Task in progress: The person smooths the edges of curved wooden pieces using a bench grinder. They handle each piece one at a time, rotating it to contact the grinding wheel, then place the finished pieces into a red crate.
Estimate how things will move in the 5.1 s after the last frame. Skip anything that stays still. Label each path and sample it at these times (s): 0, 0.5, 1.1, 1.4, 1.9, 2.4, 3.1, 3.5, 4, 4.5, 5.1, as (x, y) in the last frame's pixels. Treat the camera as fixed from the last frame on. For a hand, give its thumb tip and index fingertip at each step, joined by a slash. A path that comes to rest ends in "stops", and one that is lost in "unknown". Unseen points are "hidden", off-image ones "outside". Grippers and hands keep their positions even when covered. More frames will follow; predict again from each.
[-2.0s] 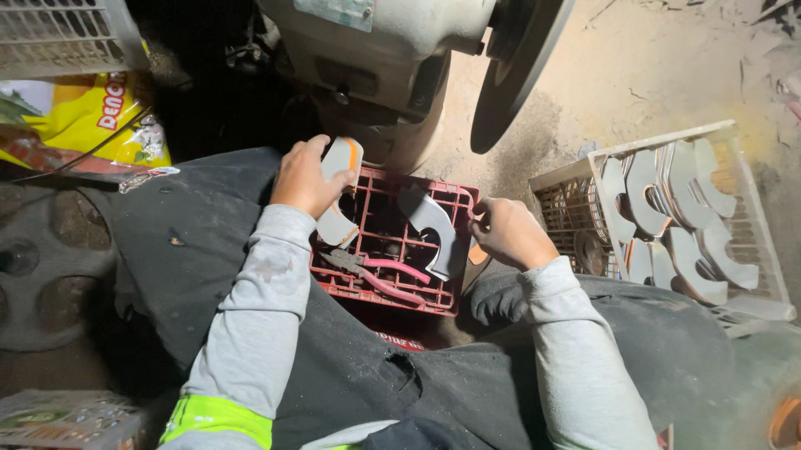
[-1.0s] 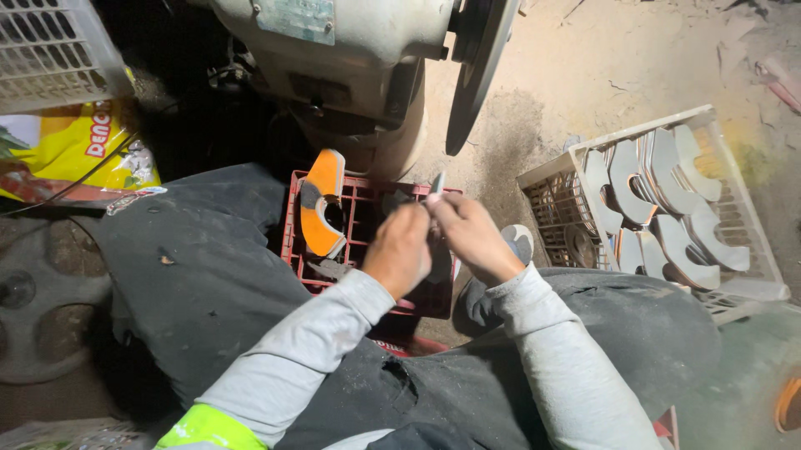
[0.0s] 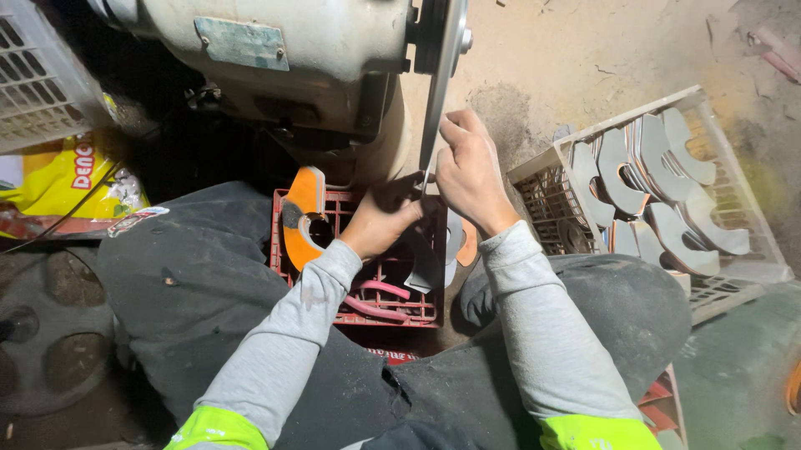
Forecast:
grey curved wooden piece: (427, 175) (433, 197) (424, 177) (422, 191) (426, 180) (422, 197) (423, 179) (436, 203) (425, 190) (427, 181) (434, 223)
left hand: (431, 207)/(431, 187) (414, 250)/(410, 216) (429, 201)/(428, 196) (423, 239)/(425, 212) (427, 203)/(431, 189) (424, 249)/(429, 219) (425, 209)/(429, 193) (417, 258)/(414, 225) (427, 228)/(429, 199) (428, 213)/(434, 195) (443, 289)/(422, 262)
right hand: (453, 148)/(434, 125) (461, 194)/(440, 180) (444, 146)/(422, 109) (448, 178)/(426, 143) (450, 151)/(429, 120) (441, 194)/(426, 161) (439, 161)/(422, 130) (466, 211)/(442, 194) (453, 173)/(433, 139) (447, 164)/(431, 133) (457, 244)/(437, 213)

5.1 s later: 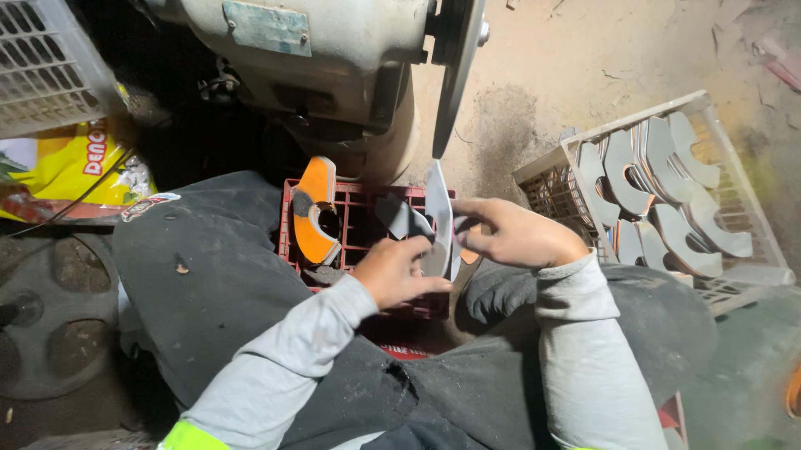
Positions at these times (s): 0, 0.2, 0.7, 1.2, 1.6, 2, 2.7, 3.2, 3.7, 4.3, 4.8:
grey curved wooden piece: (441, 217) (437, 227) (441, 187) (431, 174) (421, 188) (432, 177) (432, 181) (423, 193) (434, 177) (422, 192) (430, 175)
left hand: (447, 285)/(426, 258) (469, 299)/(451, 265) (444, 241)/(437, 201) (437, 197)/(442, 183) (430, 243)/(421, 213) (441, 205)/(447, 195) (436, 228)/(440, 206) (429, 237)/(435, 209) (440, 200)/(443, 190) (413, 245)/(394, 217) (436, 228)/(435, 212)
right hand: (464, 240)/(444, 207) (461, 246)/(445, 203) (488, 139)/(466, 139) (467, 150)/(440, 125) (476, 191)/(446, 180) (468, 145)/(448, 130) (467, 167)/(447, 163) (447, 178)/(436, 169) (467, 144)/(444, 128) (489, 197)/(464, 196) (497, 139)/(466, 136)

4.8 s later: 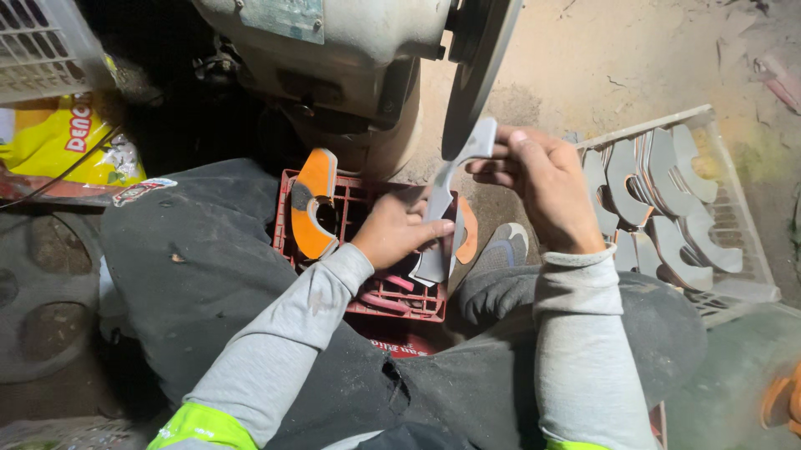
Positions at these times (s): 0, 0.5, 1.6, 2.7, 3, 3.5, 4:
grey curved wooden piece: (447, 172) (442, 177) (448, 166) (448, 172) (441, 183) (453, 189) (461, 169)
left hand: (448, 227)/(447, 210) (448, 219)/(450, 199) (449, 196)/(451, 173) (451, 209)/(458, 183) (439, 233)/(443, 201) (435, 252)/(429, 210) (458, 219)/(463, 185)
right hand: (520, 140)/(487, 135) (481, 161)/(453, 141) (476, 148)/(459, 120) (480, 143)/(464, 123) (477, 169)/(460, 145) (473, 186)/(456, 174) (486, 165)/(464, 141)

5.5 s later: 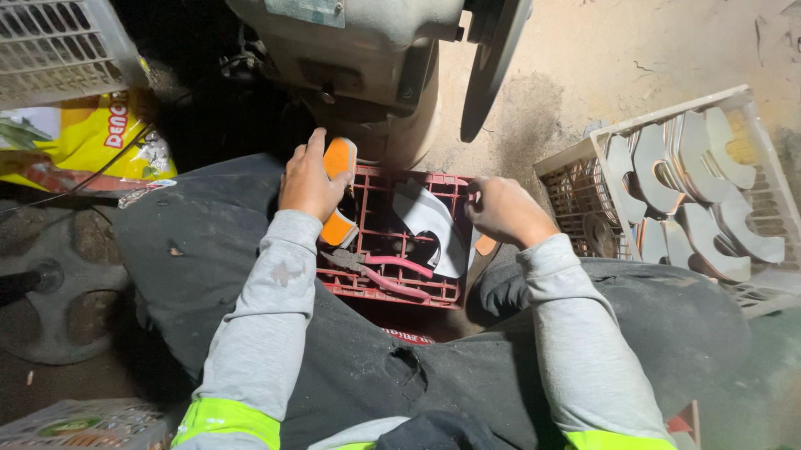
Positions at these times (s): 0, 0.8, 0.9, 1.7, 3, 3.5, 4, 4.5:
orange curved wooden piece: (335, 169) (325, 181) (341, 191) (469, 155) (462, 157) (460, 166) (465, 149) (473, 172)
left hand: (347, 177)/(320, 129) (340, 155)/(304, 110) (345, 155)/(313, 115) (460, 211)/(466, 205) (459, 196)/(456, 192) (456, 211)/(462, 190) (468, 171)/(463, 176) (467, 233)/(453, 228)
right hand: (471, 206)/(471, 192) (447, 213)/(451, 192) (424, 220)/(428, 202) (493, 136)/(481, 119) (498, 124)/(479, 107) (498, 138)/(478, 119) (493, 121)/(474, 94) (494, 182)/(468, 158)

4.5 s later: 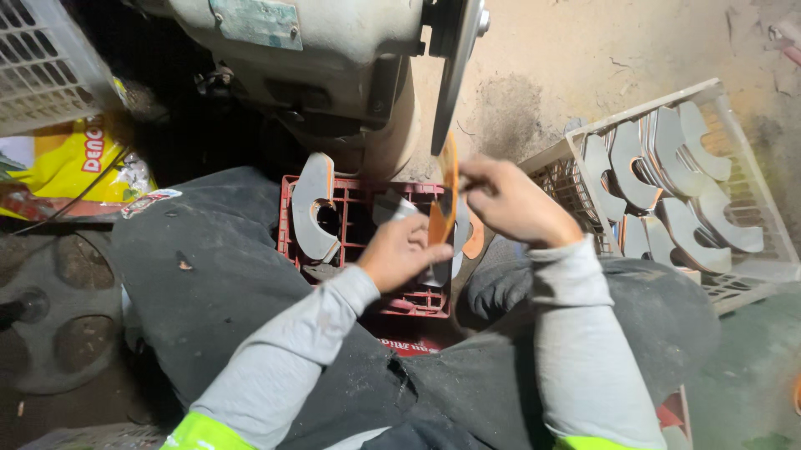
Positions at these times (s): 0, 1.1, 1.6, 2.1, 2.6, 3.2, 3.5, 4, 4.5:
orange curved wooden piece: (449, 188) (437, 171) (435, 174) (433, 179) (430, 177) (430, 176) (429, 190) (431, 180) (432, 190)
left hand: (449, 248)/(436, 243) (446, 201)/(451, 179) (441, 205)/(447, 189) (441, 218)/(446, 198) (439, 218)/(447, 196) (436, 209)/(445, 191) (433, 254)/(413, 204) (439, 252)/(420, 204) (437, 253)/(450, 217)
right hand: (471, 196)/(445, 173) (470, 136)/(447, 111) (460, 138)/(441, 124) (467, 152)/(447, 149) (457, 152)/(443, 146) (458, 145)/(439, 137) (484, 200)/(458, 192) (480, 185)/(464, 180) (462, 184)/(441, 161)

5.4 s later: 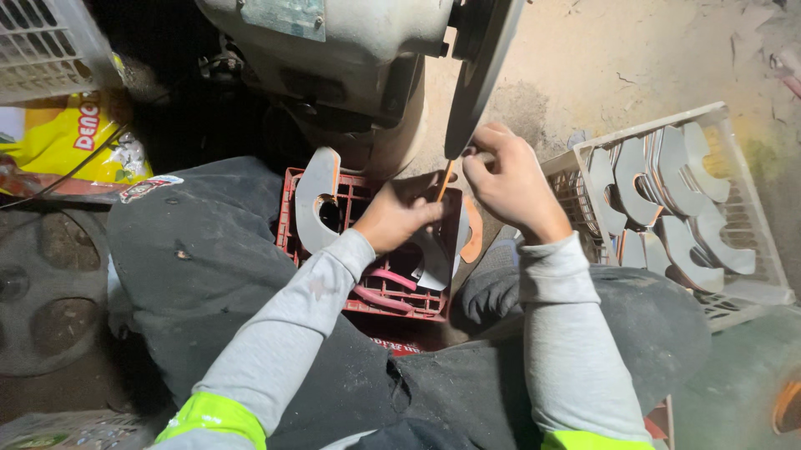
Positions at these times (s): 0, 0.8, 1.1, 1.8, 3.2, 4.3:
orange curved wooden piece: (446, 177) (466, 165) (446, 174) (458, 173) (451, 170) (448, 162)
left hand: (447, 210)/(451, 182) (447, 223)/(451, 187) (448, 213)/(454, 196) (436, 240)/(444, 203) (451, 204)/(453, 188) (452, 190)/(455, 178)
right hand: (468, 154)/(456, 139) (489, 163)/(477, 148) (476, 150)/(461, 140) (476, 175)/(467, 158) (481, 152)/(462, 121) (486, 133)/(466, 111)

